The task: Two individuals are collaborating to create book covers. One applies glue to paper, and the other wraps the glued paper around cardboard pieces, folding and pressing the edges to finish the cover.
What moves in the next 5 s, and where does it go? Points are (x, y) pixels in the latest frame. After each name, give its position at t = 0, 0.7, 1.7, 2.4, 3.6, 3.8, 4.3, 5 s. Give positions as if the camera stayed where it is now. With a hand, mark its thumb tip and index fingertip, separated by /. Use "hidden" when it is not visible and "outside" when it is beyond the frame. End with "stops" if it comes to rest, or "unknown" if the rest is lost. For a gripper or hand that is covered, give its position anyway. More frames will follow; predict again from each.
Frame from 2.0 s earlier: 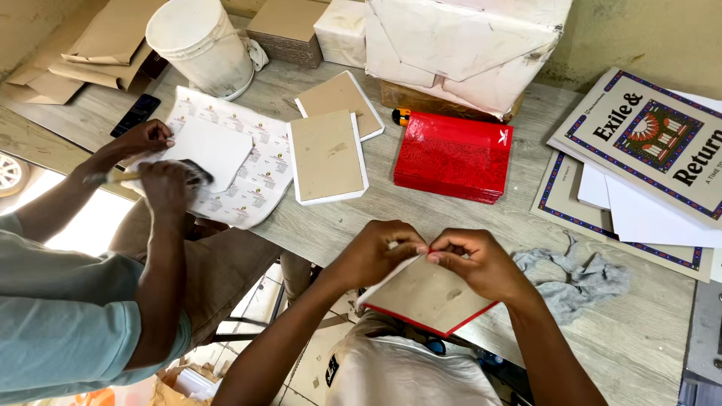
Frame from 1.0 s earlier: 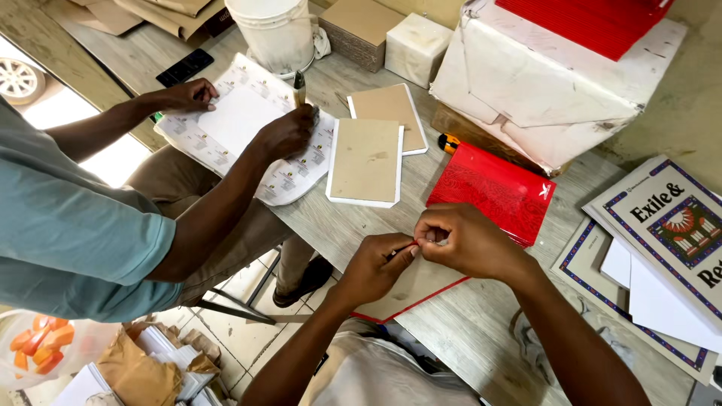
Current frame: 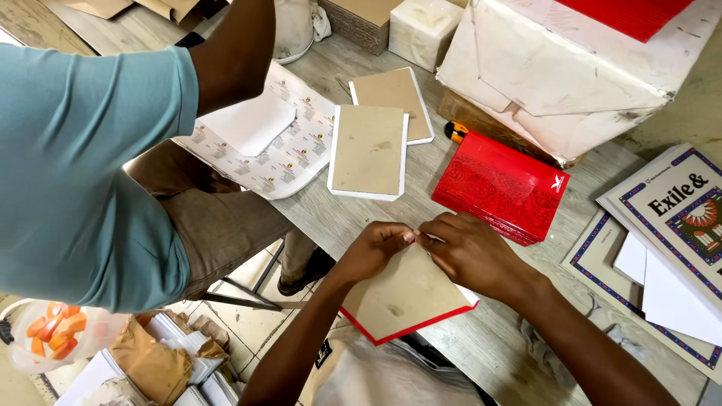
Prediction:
red-edged cardboard book cover: (404, 293) (408, 274) (434, 302) (437, 299) (441, 300) (443, 298) (442, 300) (440, 290)
crumpled gray cloth: (587, 344) (587, 344) (587, 344) (587, 344) (521, 251) (508, 248) (518, 263) (542, 281)
left hand: (409, 233)/(411, 249) (386, 207)/(396, 224) (418, 236)/(426, 239) (437, 257)/(436, 234) (451, 264)/(455, 251) (451, 261)/(455, 243) (448, 262)/(450, 238) (437, 263)/(427, 243)
right hand: (427, 247)/(427, 245) (452, 284)/(445, 292) (489, 269)/(482, 260) (467, 270)/(479, 258) (464, 248)/(456, 246) (479, 255)/(481, 260) (481, 256)/(481, 266) (518, 305)/(506, 282)

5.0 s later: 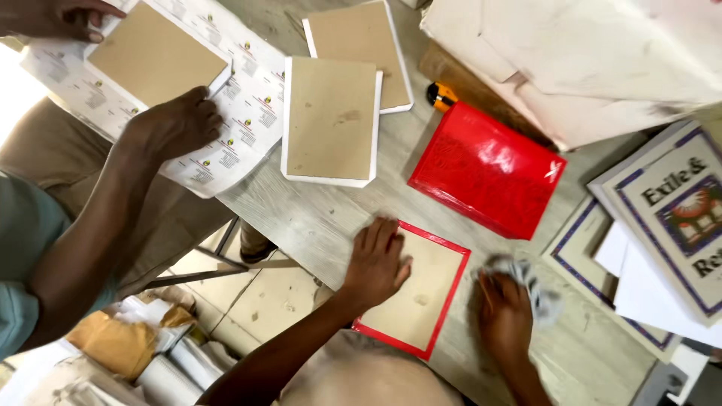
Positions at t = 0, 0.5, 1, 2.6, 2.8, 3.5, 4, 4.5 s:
red-edged cardboard book cover: (413, 290) (415, 295) (396, 305) (489, 175) stops
cardboard book cover with white and red flaps: (361, 45) (361, 45) (361, 45) outside (390, 118) (422, 317) (415, 317) (421, 302)
crumpled gray cloth: (525, 288) (567, 376) stops
left hand: (411, 262)/(400, 238) (371, 323)/(371, 349) (327, 293)/(324, 322) outside (302, 140)/(298, 126) (401, 288)/(421, 261) (399, 267)/(401, 251) (396, 247)/(398, 238)
right hand: (492, 297)/(483, 273) (510, 308)/(497, 323) (462, 287)/(468, 307) unknown

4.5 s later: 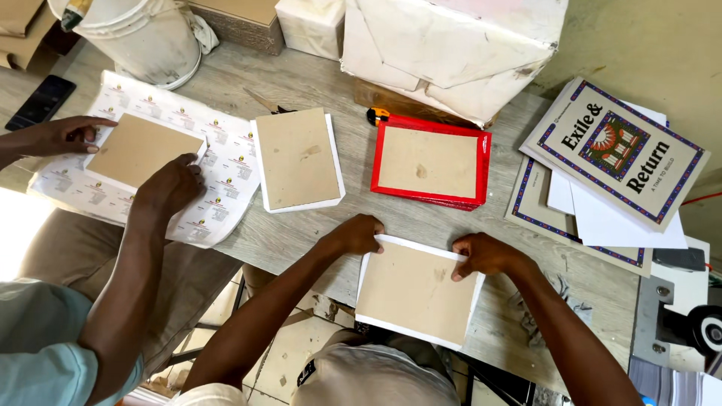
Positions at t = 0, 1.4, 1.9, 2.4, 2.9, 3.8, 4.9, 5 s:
cardboard book cover with white and red flaps: (417, 292) (412, 284) (415, 283) (416, 289) (417, 280) (413, 287) (438, 279) (429, 294)
left hand: (381, 250)/(381, 242) (427, 268)/(433, 252) (417, 270)/(418, 238) (417, 273)/(409, 243) (411, 267)/(404, 236) (409, 270)/(405, 237) (409, 240)/(396, 181) (413, 253)/(422, 213)
right hand: (455, 278)/(459, 267) (429, 268)/(439, 250) (417, 268)/(437, 249) (414, 269)/(418, 242) (413, 261)/(416, 240) (429, 304)/(451, 272) (470, 277)/(463, 267) (457, 273)/(446, 264)

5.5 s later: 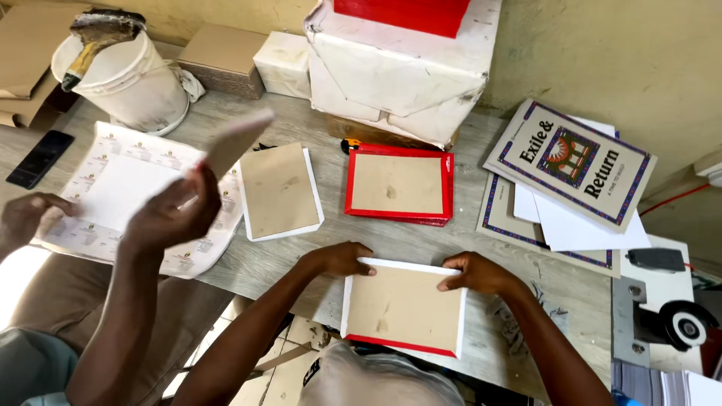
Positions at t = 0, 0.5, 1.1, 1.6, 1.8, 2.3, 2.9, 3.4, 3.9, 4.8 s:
cardboard book cover with white and red flaps: (404, 307) (401, 288) (401, 290) (402, 294) (400, 290) (403, 291) (405, 292) (404, 291) (402, 293) (405, 309)
left hand: (369, 273)/(374, 269) (366, 253)/(369, 244) (395, 279)/(386, 259) (407, 280)/(412, 260) (411, 277)/(414, 264) (416, 279)/(419, 262) (404, 282)/(408, 258) (406, 283)/(388, 256) (406, 287)/(375, 256) (412, 277)/(389, 264)
right hand: (441, 292)/(441, 287) (440, 275)/(437, 252) (428, 276)/(428, 255) (423, 269)/(421, 255) (422, 272)/(423, 259) (423, 276)/(429, 261) (431, 292)/(433, 262) (432, 280)/(432, 263) (430, 290)/(431, 267) (398, 352)/(406, 360)

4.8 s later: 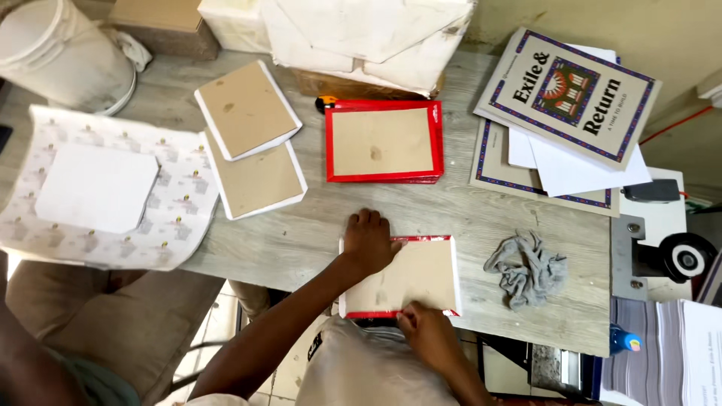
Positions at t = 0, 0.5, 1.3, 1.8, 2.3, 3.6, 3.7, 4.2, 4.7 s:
cardboard book cover with white and red flaps: (400, 276) (439, 253) (408, 272) (416, 266) (434, 274) (442, 284) (444, 282) (440, 263) (407, 269)
left hand: (404, 243)/(380, 232) (407, 228)/(408, 253) (363, 213)/(344, 243) (376, 235)/(354, 258) (420, 224)/(416, 229) (407, 230)/(413, 232) (415, 227)/(416, 234) (382, 219)/(407, 203) (401, 226)/(378, 244)
right hand: (397, 319)/(405, 326) (476, 254)/(468, 248) (453, 236)/(441, 236) (465, 222)/(455, 236) (421, 237)/(442, 253) (418, 241)/(448, 258) (421, 241)/(449, 258) (452, 230)/(459, 249) (435, 243)/(425, 223)

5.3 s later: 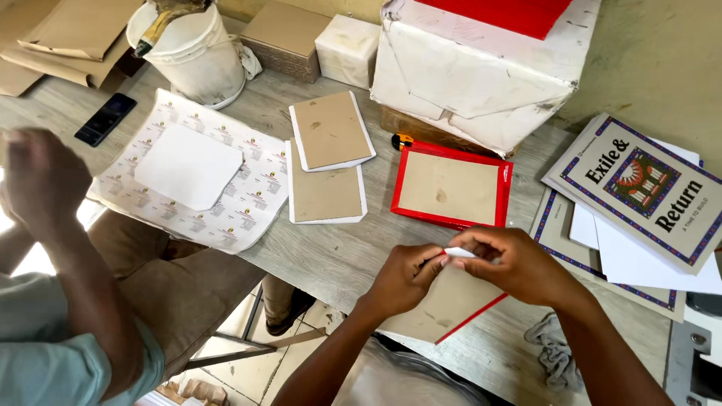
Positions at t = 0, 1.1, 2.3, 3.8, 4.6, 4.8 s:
cardboard book cover with white and red flaps: (442, 298) (425, 300) (422, 279) (428, 305) stops
left hand: (447, 254)/(437, 275) (420, 241)/(418, 264) (396, 221)/(404, 237) (413, 256)/(406, 246) (435, 270)/(435, 253) (436, 272)/(444, 255)
right hand: (458, 265)/(452, 259) (438, 254)/(437, 252) (484, 267)/(470, 255) (471, 266)/(467, 257) (443, 268)/(447, 258) (442, 282)/(448, 269)

